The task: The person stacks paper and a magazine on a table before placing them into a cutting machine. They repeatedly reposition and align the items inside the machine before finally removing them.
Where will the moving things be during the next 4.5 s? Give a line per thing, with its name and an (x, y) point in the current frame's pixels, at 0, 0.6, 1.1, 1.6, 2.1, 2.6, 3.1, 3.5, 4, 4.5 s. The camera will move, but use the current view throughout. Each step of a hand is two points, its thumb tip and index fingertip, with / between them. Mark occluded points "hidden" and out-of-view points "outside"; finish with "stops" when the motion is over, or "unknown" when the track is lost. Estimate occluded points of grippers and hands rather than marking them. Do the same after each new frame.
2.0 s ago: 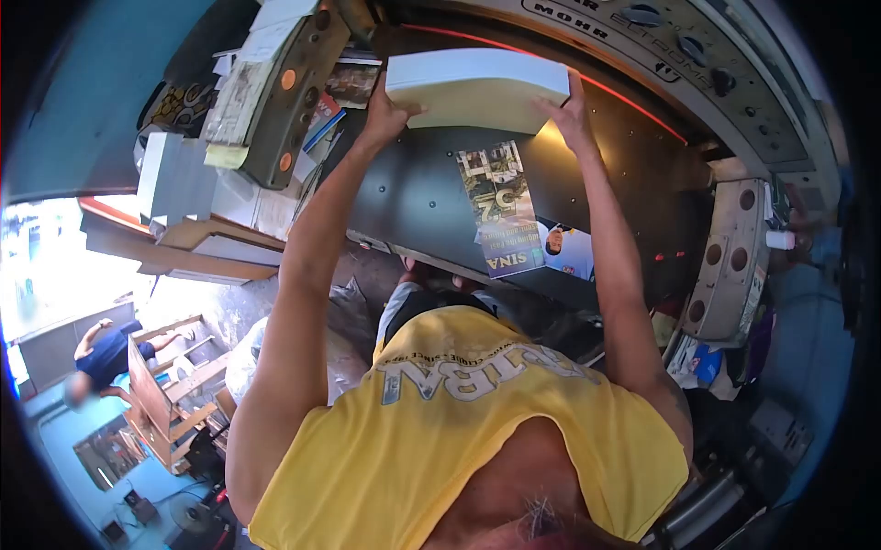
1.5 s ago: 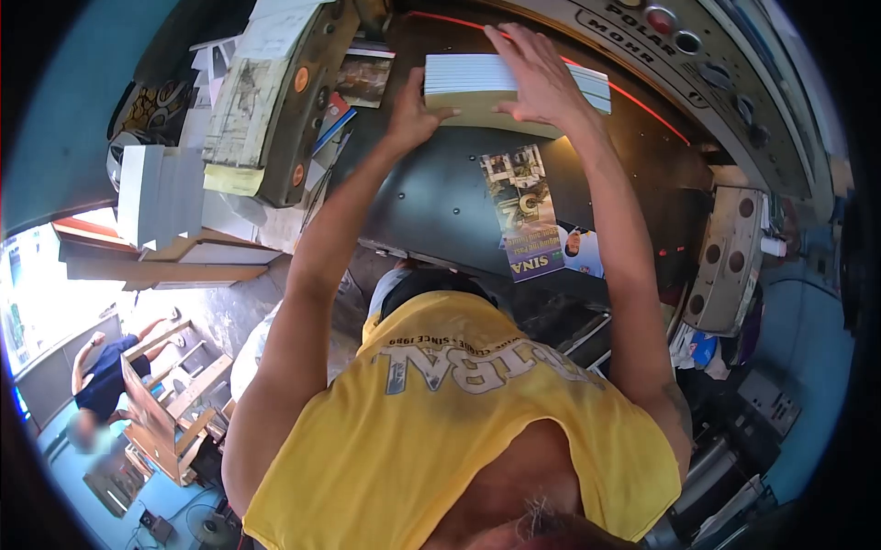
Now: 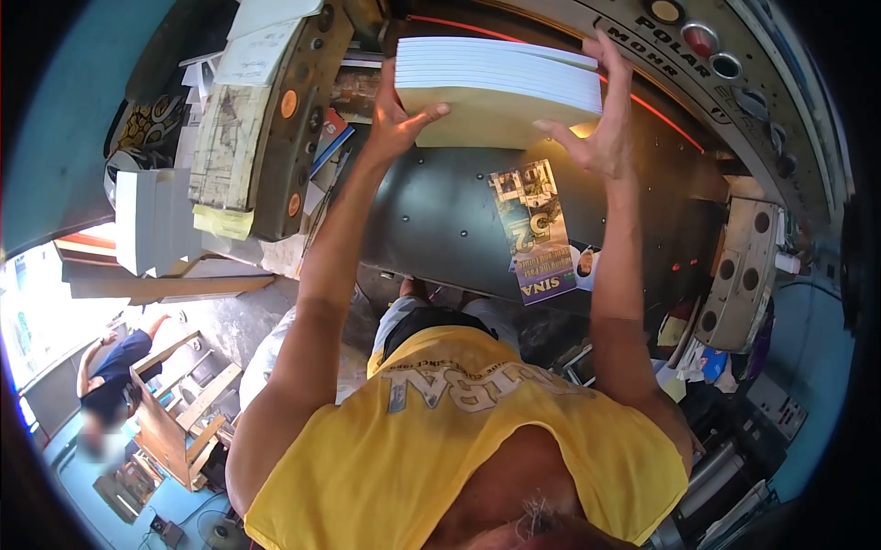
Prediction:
yellow-topped paper stack: (496, 91) (515, 129) (531, 129) (492, 68) (452, 36) (454, 49) (461, 36) stops
SINA magazine cover: (533, 231) (533, 231) (533, 231) (533, 231) (533, 231) (533, 231) (488, 141) (538, 208) (541, 211) (506, 228)
blue flyer with portraits: (584, 265) (584, 265) (584, 265) (584, 265) (584, 265) (584, 265) (592, 169) (628, 246) stops
left hand: (452, 107)/(420, 65) (428, 156)/(423, 117) (480, 97)/(479, 102) (436, 89)/(420, 97) (428, 41)/(428, 47) (432, 48)/(425, 60) (429, 37)/(422, 51) stops
right hand: (538, 112)/(582, 38) (562, 134)/(577, 79) (589, 158)/(586, 153) (514, 104)/(516, 103) (456, 46)/(454, 53) (471, 170)/(508, 155) (448, 180)/(479, 148) (490, 241)/(516, 217) (533, 247)/(583, 222) (541, 258)/(551, 230)

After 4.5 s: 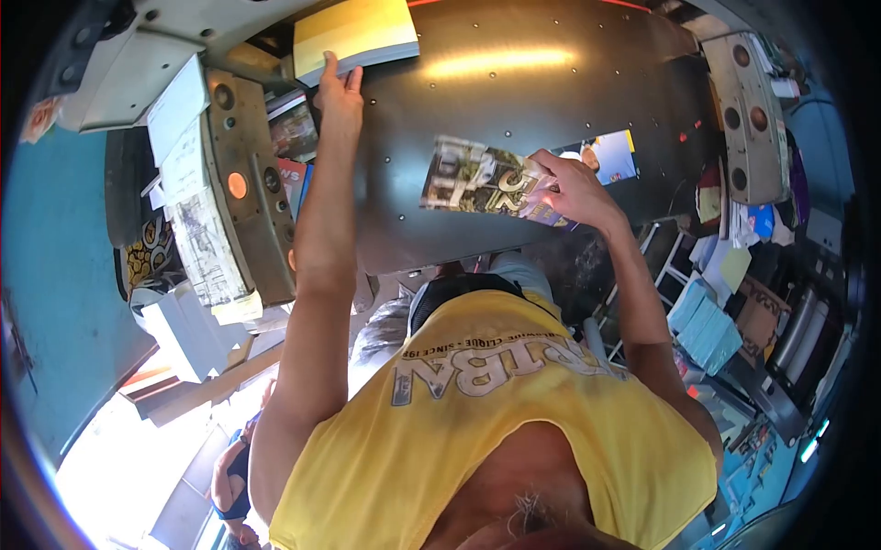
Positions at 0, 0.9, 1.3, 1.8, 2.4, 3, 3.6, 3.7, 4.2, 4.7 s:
SINA magazine cover: (493, 181) (435, 28) (430, 24) stops
left hand: (327, 52)/(330, 61) (323, 47)/(326, 55) (321, 46)/(325, 55) (333, 59)/(336, 67) (340, 64)/(345, 87) (371, 74)/(349, 82) (381, 70)/(368, 75) (377, 66)/(367, 72) (398, 64)/(386, 68) (404, 58)/(386, 70)
right hand: (538, 194)/(535, 163) (364, 60)/(369, 34) (368, 76)/(376, 58) (389, 75)/(394, 55) (430, 90)/(427, 67) (431, 74)/(435, 65) (405, 64)/(410, 61) (403, 61)/(407, 57) (424, 63)/(417, 34) (415, 76)/(409, 35)

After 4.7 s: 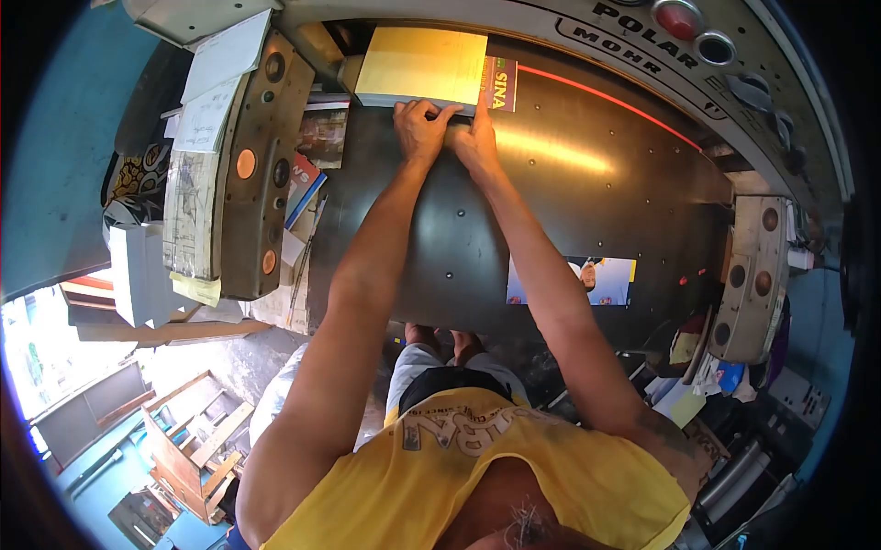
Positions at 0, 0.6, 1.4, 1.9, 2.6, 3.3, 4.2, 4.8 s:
left hand: (459, 111)/(437, 115) (452, 105)/(422, 106) stops
right hand: (461, 133)/(475, 90) (456, 112)/(461, 84) (452, 131)/(458, 95) (554, 202)/(577, 181) (544, 201)/(570, 178) (566, 241)/(586, 232) (565, 317)/(587, 312) (600, 322)/(585, 305)

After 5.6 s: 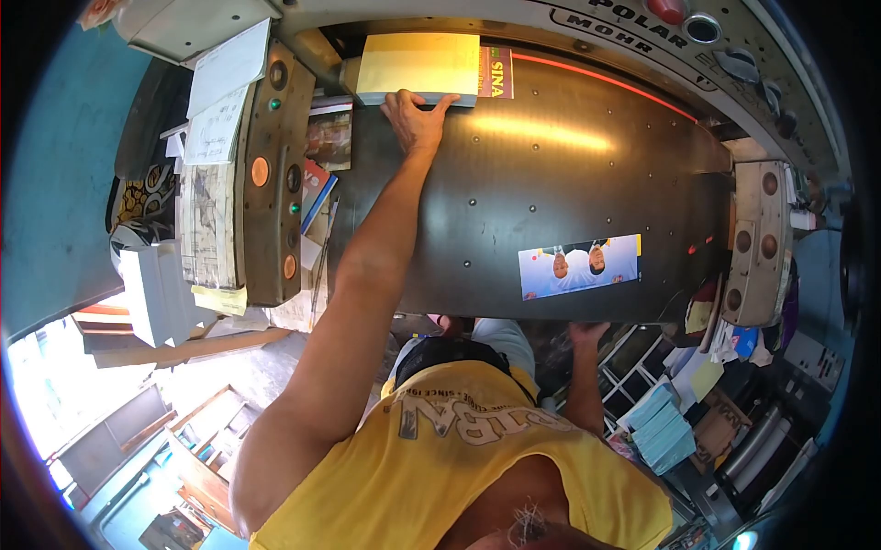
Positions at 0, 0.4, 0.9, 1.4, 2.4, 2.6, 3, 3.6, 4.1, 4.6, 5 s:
yellow-topped paper stack: (420, 67) (418, 66) (422, 71) (422, 71) (422, 71) (422, 71) (422, 71) (422, 71) (423, 79) (424, 92) (451, 203)
SINA magazine cover: (496, 73) (496, 73) (496, 73) (496, 73) (496, 73) (496, 73) (496, 73) (496, 73) (498, 70) (508, 108) (528, 253)
left hand: (457, 99)/(420, 103) (457, 99)/(419, 103) (457, 139)/(425, 111) (395, 317)/(407, 280) unknown
right hand: (611, 301)/(597, 286) (609, 303)/(594, 290) (644, 338)/(672, 326) (657, 330)/(678, 299) (651, 333)/(678, 300) unknown

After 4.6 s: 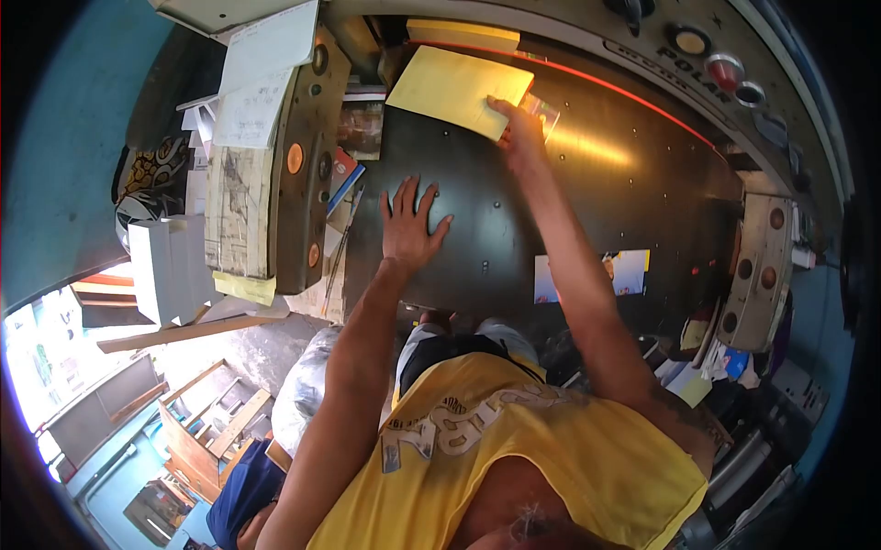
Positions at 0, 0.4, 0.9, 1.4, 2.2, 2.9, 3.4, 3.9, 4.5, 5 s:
yellow-topped paper stack: (460, 91) (480, 206) (468, 224) (419, 259) (450, 255) (479, 267) (487, 261) (504, 271) (499, 278) (551, 223)
SINA magazine cover: (541, 117) (549, 258) (497, 292) (593, 225) (593, 235) stops
left hand: (448, 221)/(433, 186) (430, 226)/(423, 207) (474, 261)/(473, 250) (404, 292)/(411, 281) (422, 303)/(376, 270) (457, 299)/(426, 267) (466, 299)/(437, 259) (466, 296)/(449, 263) (488, 300)/(473, 258) (540, 238)/(528, 209)
right hand: (489, 101)/(492, 101) (501, 235)/(507, 223) (513, 315)/(514, 293) (594, 289)/(612, 271) (493, 260)/(487, 215) (519, 280)/(528, 243) (531, 273)/(539, 229) (547, 317)/(548, 284) (525, 308)/(514, 282) (640, 245)/(604, 221)

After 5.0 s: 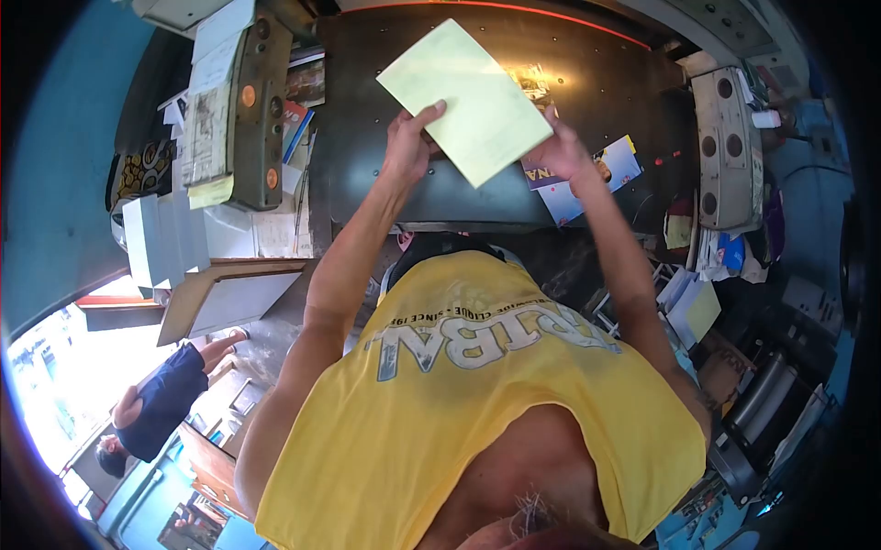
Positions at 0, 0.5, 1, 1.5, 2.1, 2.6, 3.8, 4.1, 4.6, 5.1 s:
yellow-topped paper stack: (464, 103) (501, 38) (513, 34) stops
yellow-topped paper stack: outside outside outside outside outside (390, 7) (402, 174) (395, 172) stops
left hand: (445, 105)/(440, 96) (495, 38)/(487, 44) (482, 58)/(473, 64) outside outside (366, 26)/(336, 32) (375, 201)/(350, 205) (375, 201)/(353, 207) (377, 209)/(360, 215) (377, 209)/(360, 216)
right hand: (551, 99)/(517, 95) (551, 35)/(544, 39) (557, 32)/(556, 33) (427, 1)/outside (407, 2)/outside (408, 20)/(442, 16) (443, 204)/(463, 166) (446, 201)/(463, 167) (422, 46)/(421, 33) (402, 12)/(408, 11)

